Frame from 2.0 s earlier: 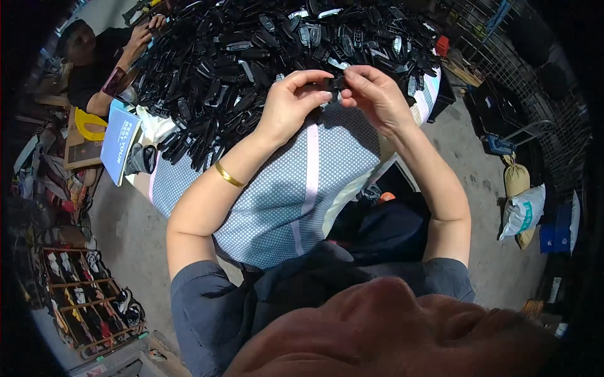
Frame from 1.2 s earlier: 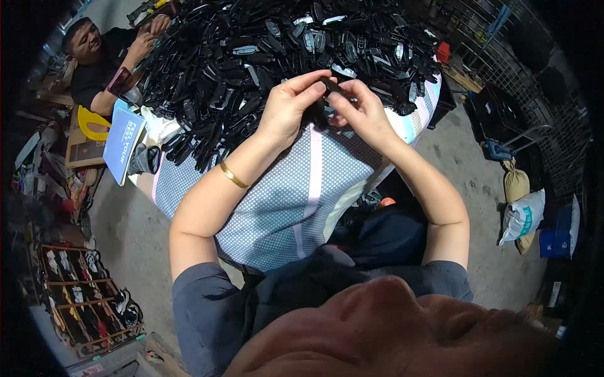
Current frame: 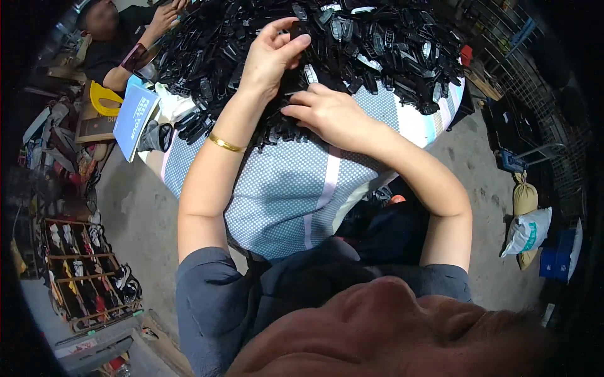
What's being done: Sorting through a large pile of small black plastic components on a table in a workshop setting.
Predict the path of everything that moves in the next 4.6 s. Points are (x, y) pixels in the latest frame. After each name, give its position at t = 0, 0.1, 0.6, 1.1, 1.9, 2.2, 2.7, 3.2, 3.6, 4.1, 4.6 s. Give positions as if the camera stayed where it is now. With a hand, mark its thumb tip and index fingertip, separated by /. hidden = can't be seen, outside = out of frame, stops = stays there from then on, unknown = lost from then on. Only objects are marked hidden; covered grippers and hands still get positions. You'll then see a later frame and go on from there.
black plastic clip: (298, 30) (299, 31) (343, 65) (348, 67) (354, 90) hidden hidden hidden hidden hidden hidden
black plastic clip: hidden hidden (323, 128) (323, 128) (323, 128) (327, 128) (316, 58) (335, 72) (354, 72) (353, 72) (353, 80)
left hand: (307, 38)/(301, 27) (307, 38)/(306, 29) (338, 73)/(339, 59) (341, 77)/(346, 61) (347, 88)/(356, 79) (318, 137)/(331, 122) (321, 51)/(326, 52) (340, 68)/(342, 56) (347, 77)/(354, 62) (349, 81)/(354, 64) (345, 73)/(356, 64)
right hand: (301, 121)/(291, 108) (299, 118)/(296, 107) (354, 80)/(355, 58) (354, 83)/(355, 61) (351, 115)/(362, 116) (370, 182)/(372, 164) (321, 136)/(319, 127) (368, 83)/(369, 68) (368, 87)/(366, 67) (361, 89)/(364, 70) (349, 94)/(354, 82)

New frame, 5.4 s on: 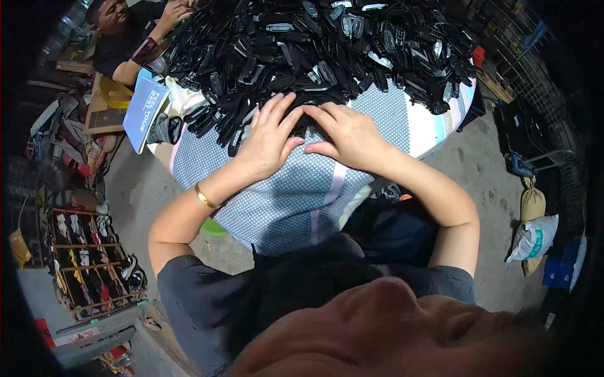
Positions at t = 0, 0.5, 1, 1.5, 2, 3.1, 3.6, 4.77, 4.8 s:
black plastic clip: hidden hidden hidden (385, 83) (380, 82) (391, 136) hidden hidden hidden
black plastic clip: hidden hidden hidden hidden hidden hidden (362, 104) (379, 87) (378, 87)
left hand: (296, 141)/(299, 106) (359, 131)/(354, 103) (351, 86)/(359, 76) (373, 93)/(374, 74) (367, 90)/(374, 73) (350, 140)/(358, 134) (355, 105)/(364, 94) (360, 82)/(367, 65) (361, 81)/(369, 66)
right hand: (309, 150)/(310, 110) (391, 125)/(384, 114) (393, 122)/(383, 103) (394, 84)/(387, 76) (383, 88)/(376, 82) (396, 145)/(394, 128) (356, 118)/(357, 103) (368, 95)/(369, 84) (366, 99)/(367, 89)

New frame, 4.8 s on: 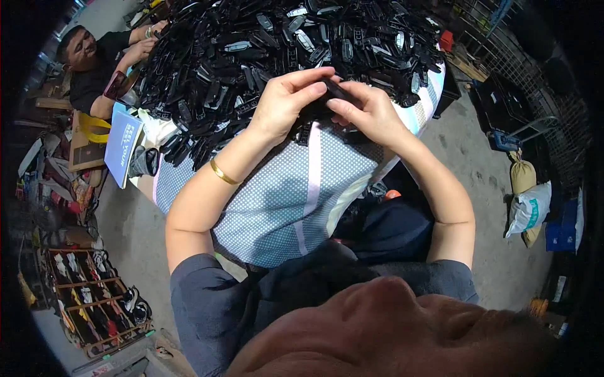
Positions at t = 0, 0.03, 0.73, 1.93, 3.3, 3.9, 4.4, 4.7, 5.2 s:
black plastic clip: (339, 91) (338, 92) (335, 144) stops
black plastic clip: hidden hidden hidden (327, 87) (355, 116) hidden hidden hidden hidden
black plastic clip: hidden hidden hidden hidden hidden hidden (305, 61) (317, 61) (341, 93)
left hand: (322, 88)/(327, 70) (322, 88)/(329, 71) (303, 136)/(310, 127) (322, 97)/(326, 78) (333, 108)/(343, 90) (340, 121)/(341, 113) (302, 54)/(306, 48) (311, 72)/(315, 60) (335, 99)/(341, 93)
right hand: (332, 101)/(333, 89) (331, 105)/(331, 94) (346, 142)/(355, 128) (337, 86)/(334, 91) (360, 133)/(362, 117) (369, 122)/(370, 115) (330, 116)/(325, 100) (335, 121)/(330, 112) (351, 95)/(345, 78)

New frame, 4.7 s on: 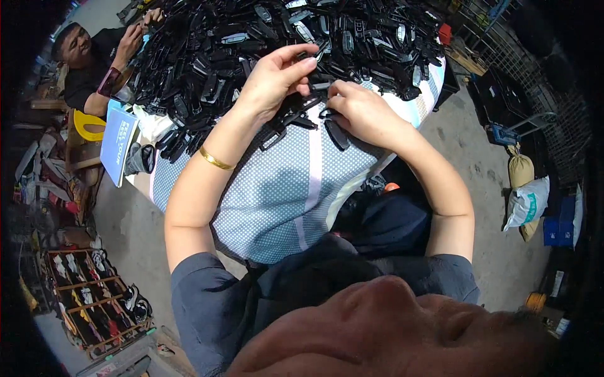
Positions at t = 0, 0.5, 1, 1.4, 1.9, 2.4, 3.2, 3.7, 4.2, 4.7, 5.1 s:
black plastic clip: (319, 53) (344, 85) (337, 75) (337, 75) (339, 84) (356, 131) stops
black plastic clip: hidden hidden hidden hidden hidden hidden (301, 59) (332, 75) (331, 78) (337, 80) (334, 110)
left hand: (312, 63)/(315, 52) (337, 91)/(342, 85) (330, 84)/(330, 66) (331, 83)/(331, 65) (328, 78)/(338, 68) (320, 110)/(323, 94) (316, 68)/(306, 59) (330, 86)/(332, 69) (327, 89)/(328, 81) (323, 79)/(333, 67) (304, 109)/(306, 75)
right hand: (336, 114)/(331, 105) (353, 87)/(348, 70) (344, 89)/(345, 69) (343, 91)/(348, 74) (333, 102)/(336, 88) (345, 116)/(348, 105) (333, 107)/(333, 94) (348, 77)/(337, 66) (344, 81)/(333, 75) (333, 94)/(336, 83) (342, 118)/(337, 104)

